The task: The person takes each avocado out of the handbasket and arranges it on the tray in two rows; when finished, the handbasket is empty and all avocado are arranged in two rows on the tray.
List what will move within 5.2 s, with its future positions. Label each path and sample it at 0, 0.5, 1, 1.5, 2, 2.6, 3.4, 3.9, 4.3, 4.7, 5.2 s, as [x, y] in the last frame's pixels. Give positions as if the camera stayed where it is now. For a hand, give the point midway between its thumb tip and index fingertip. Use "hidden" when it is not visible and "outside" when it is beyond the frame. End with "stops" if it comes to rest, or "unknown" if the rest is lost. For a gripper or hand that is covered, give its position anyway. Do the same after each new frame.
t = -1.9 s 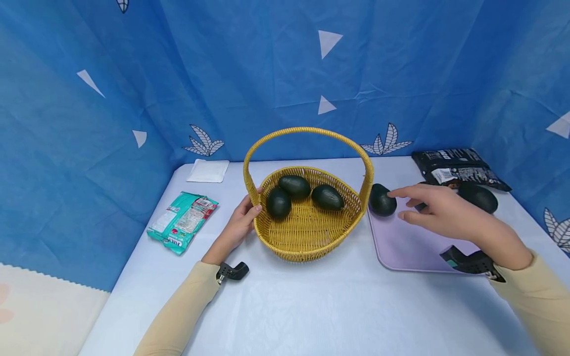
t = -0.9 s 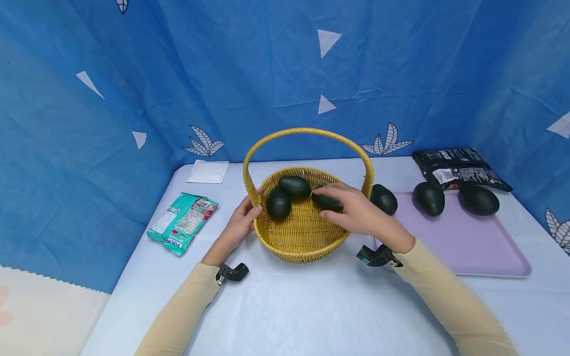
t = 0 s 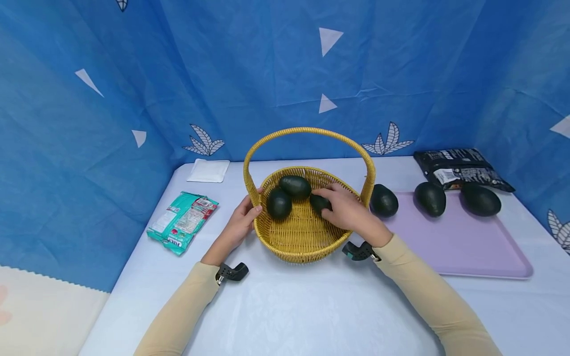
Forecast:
dark green avocado: [323, 204] [322, 209] [322, 212] [321, 213] [321, 219] [354, 224] [393, 240] stops
right hand: [317, 201] [313, 209] [313, 213] [312, 212] [314, 216] [351, 221] [388, 234] [389, 235] [389, 237] [389, 237] [392, 233]

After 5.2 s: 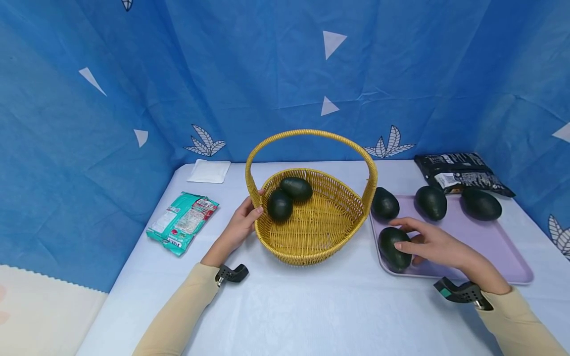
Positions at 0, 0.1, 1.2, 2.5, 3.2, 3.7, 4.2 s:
right hand: [393, 236] [393, 236] [386, 221] [273, 200] [270, 205] [270, 209] [272, 211]

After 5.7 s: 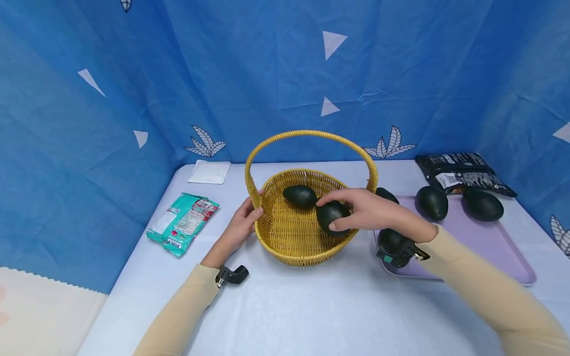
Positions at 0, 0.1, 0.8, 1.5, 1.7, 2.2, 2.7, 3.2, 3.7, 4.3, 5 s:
dark green avocado: [333, 218] [336, 219] [378, 234] [441, 239] [446, 244] [452, 248] [458, 256] stops
right hand: [325, 217] [327, 218] [378, 232] [442, 232] [445, 237] [446, 244] [451, 247] [451, 245] [454, 243] [462, 240] [419, 223]

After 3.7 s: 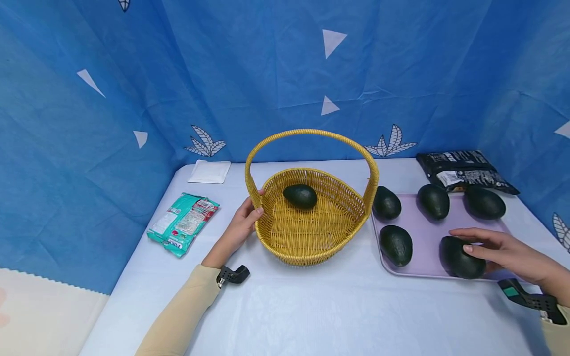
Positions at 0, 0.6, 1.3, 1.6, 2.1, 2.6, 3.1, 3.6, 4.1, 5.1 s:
dark green avocado: [300, 196] [300, 196] [300, 196] [300, 196] [300, 196] [299, 195] [299, 196] [299, 203] [300, 208] [306, 210]
right hand: [456, 242] [464, 239] [420, 222] [376, 223] [313, 214] [287, 196] [290, 191] [288, 200] [287, 210] [295, 210]

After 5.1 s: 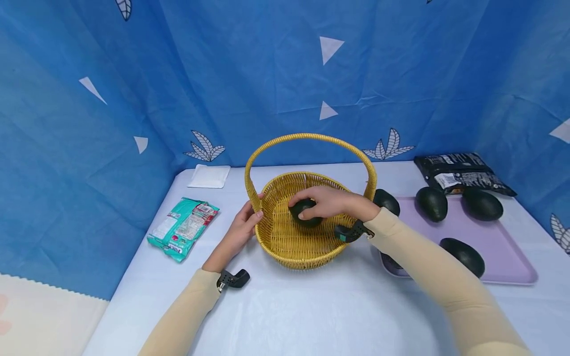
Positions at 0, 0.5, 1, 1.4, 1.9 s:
dark green avocado: [305, 213] [320, 219] [345, 228] [377, 236] hidden
right hand: [294, 213] [310, 218] [338, 228] [371, 234] unknown

